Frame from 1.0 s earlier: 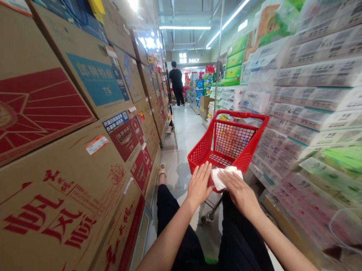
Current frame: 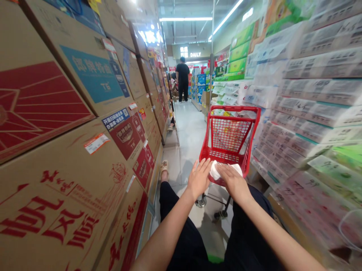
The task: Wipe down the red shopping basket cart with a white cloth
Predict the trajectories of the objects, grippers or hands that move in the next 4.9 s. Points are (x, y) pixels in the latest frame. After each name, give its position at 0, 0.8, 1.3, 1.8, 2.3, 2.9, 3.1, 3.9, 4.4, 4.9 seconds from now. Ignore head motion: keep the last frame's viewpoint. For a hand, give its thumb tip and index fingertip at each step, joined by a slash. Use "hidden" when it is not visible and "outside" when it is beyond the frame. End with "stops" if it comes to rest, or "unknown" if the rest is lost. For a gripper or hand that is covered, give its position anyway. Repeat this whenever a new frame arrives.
red shopping basket cart: (227, 148) (232, 150) (234, 148) (236, 150) (240, 152) (240, 151) (242, 152) (240, 153) (240, 154) (243, 154)
white cloth: (225, 171) (246, 177) (242, 176) (245, 180) (249, 184) (243, 182) (253, 190) (244, 174) (233, 180) (234, 177)
left hand: (206, 177)/(214, 162) (208, 178)/(217, 164) (212, 179)/(223, 166) (216, 180)/(227, 164) (225, 182)/(238, 167) (221, 175)/(233, 161) (220, 177)/(233, 162) (237, 181)/(245, 172) (230, 191)/(245, 187) (228, 191)/(244, 182)
right hand: (226, 177)/(215, 167) (252, 190)/(238, 174) (248, 188)/(235, 173) (249, 191)/(236, 176) (249, 194)/(238, 178) (245, 192)/(230, 175) (256, 204)/(239, 187) (260, 189)/(257, 176) (253, 198)/(254, 179) (258, 199)/(254, 187)

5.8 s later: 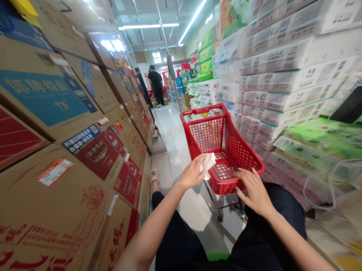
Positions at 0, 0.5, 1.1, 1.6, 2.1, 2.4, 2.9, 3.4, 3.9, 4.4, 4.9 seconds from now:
red shopping basket cart: (219, 149) (220, 149) (220, 148) (220, 148) (220, 149) (220, 149) (212, 150) (200, 152) (201, 152) (204, 151) (208, 151)
white cloth: (207, 164) (207, 164) (209, 150) (211, 164) (209, 163) (202, 154) (199, 158) (192, 156) (201, 160) (203, 160) (211, 161)
left hand: (203, 171)/(208, 155) (208, 180)/(212, 159) (202, 157)/(208, 150) (209, 175)/(219, 164) (205, 173)/(215, 164) (198, 163)/(208, 153) (198, 167)/(207, 156) (190, 166)/(198, 154) (199, 170)/(208, 159) (202, 171)/(211, 159) (209, 171)/(219, 160)
right hand: (237, 187)/(234, 177) (237, 188)/(234, 177) (238, 187)/(234, 176) (221, 188)/(223, 168) (224, 190)/(221, 174) (226, 189)/(222, 183) (230, 187)/(225, 182) (210, 187)/(214, 164) (228, 178)/(223, 164) (235, 181)/(227, 164) (239, 179)/(228, 165)

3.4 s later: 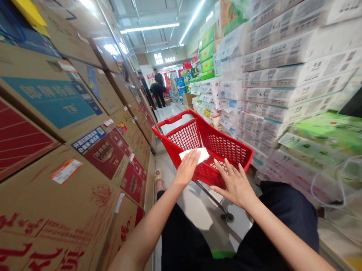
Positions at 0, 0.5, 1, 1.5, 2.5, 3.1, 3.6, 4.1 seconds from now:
red shopping basket cart: (203, 151) (203, 151) (207, 150) (210, 150) (213, 150) stops
white cloth: (195, 155) (204, 159) (206, 159) (213, 159) (212, 156) (216, 159) (187, 145) (196, 150)
left hand: (193, 165)/(200, 153) (202, 169)/(211, 158) (205, 169)/(213, 157) (212, 170)/(222, 159) (211, 167)/(220, 155) (214, 169)/(224, 158) (188, 154)/(195, 143) (198, 161)/(205, 150)
right hand: (213, 186)/(216, 162) (231, 176)/(226, 162) (238, 180)/(229, 163) (243, 178)/(231, 164) (247, 177)/(231, 164) stops

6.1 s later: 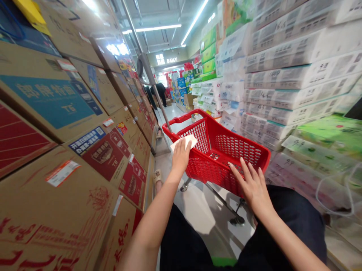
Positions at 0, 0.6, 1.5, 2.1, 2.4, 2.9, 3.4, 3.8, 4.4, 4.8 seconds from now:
red shopping basket cart: (215, 151) (216, 153) (214, 147) (211, 146) (210, 146) (210, 146) (211, 145) (211, 147) stops
white cloth: (184, 143) (199, 151) (200, 155) (200, 166) (198, 163) (200, 166) (205, 157) (214, 172) (227, 174) (228, 171)
left hand: (186, 151)/(191, 142) (197, 160)/(206, 149) (200, 166)/(207, 155) (203, 178)/(211, 164) (197, 175)/(200, 162) (204, 181)/(205, 165) (205, 163)/(206, 154) (209, 166)/(206, 154) (209, 172)/(204, 155) (209, 172)/(204, 155)
right hand: (247, 181)/(232, 166) (246, 183)/(233, 167) (219, 189)/(219, 168) (225, 186)/(227, 164) (221, 189)/(221, 167) (211, 184)/(209, 164) (204, 175)/(204, 161) (225, 184)/(212, 174) (223, 185)/(223, 170) (237, 182)/(226, 168)

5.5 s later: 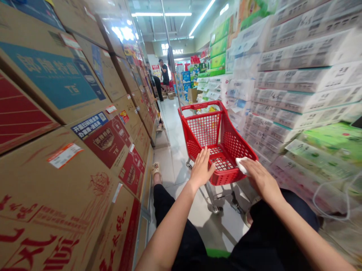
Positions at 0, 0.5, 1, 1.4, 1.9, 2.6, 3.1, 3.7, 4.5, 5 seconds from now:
red shopping basket cart: (215, 143) (213, 140) (206, 143) (210, 143) (211, 144) (206, 148) (207, 151) (207, 151) (217, 154) (223, 156)
white cloth: (242, 165) (217, 165) (215, 167) (225, 168) (231, 165) (207, 159) (212, 154) (207, 158) (217, 156) (219, 158)
left hand: (215, 164)/(211, 149) (216, 163)/(213, 150) (216, 176)/(208, 156) (228, 185)/(218, 158) (227, 183)/(220, 158) (184, 172)/(180, 156) (190, 178)/(178, 157) (189, 179)/(176, 156) (187, 179)/(187, 159) (203, 175)/(204, 155)
right hand: (248, 174)/(241, 161) (222, 182)/(211, 170) (220, 179)/(211, 167) (229, 179)/(221, 166) (238, 172)/(229, 165) (212, 167)/(201, 159) (217, 163)/(206, 152) (213, 165)/(204, 157) (226, 165)/(215, 154) (229, 167)/(217, 156)

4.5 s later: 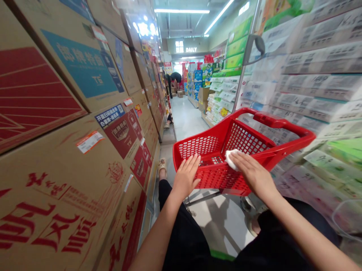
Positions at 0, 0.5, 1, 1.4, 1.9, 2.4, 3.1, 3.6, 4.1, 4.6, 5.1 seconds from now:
red shopping basket cart: (233, 157) (239, 159) (241, 160) (241, 159) (239, 158) (239, 155) (235, 156) (234, 155) (233, 154) (237, 156) (239, 158)
white cloth: (233, 158) (236, 161) (282, 154) (281, 155) (252, 160) (279, 159) (289, 161) (277, 171) (264, 169) (285, 163) (296, 161)
left hand: (199, 178)/(202, 158) (215, 176)/(219, 156) (215, 176)/(218, 157) (215, 176)/(219, 157) (238, 176)/(241, 157) (255, 173)/(262, 154) (251, 173)/(263, 152) (249, 172)/(261, 151) (251, 172)/(262, 152) (254, 176)/(264, 154) (256, 179)/(267, 156)
right hand: (242, 169)/(231, 156) (245, 171)/(233, 158) (287, 168)/(275, 151) (289, 169)/(277, 152) (259, 173)/(248, 158) (279, 177)/(276, 159) (283, 176)/(294, 158) (278, 187)/(282, 171) (269, 181)/(262, 168) (283, 175)/(280, 161) (293, 173)/(292, 159)

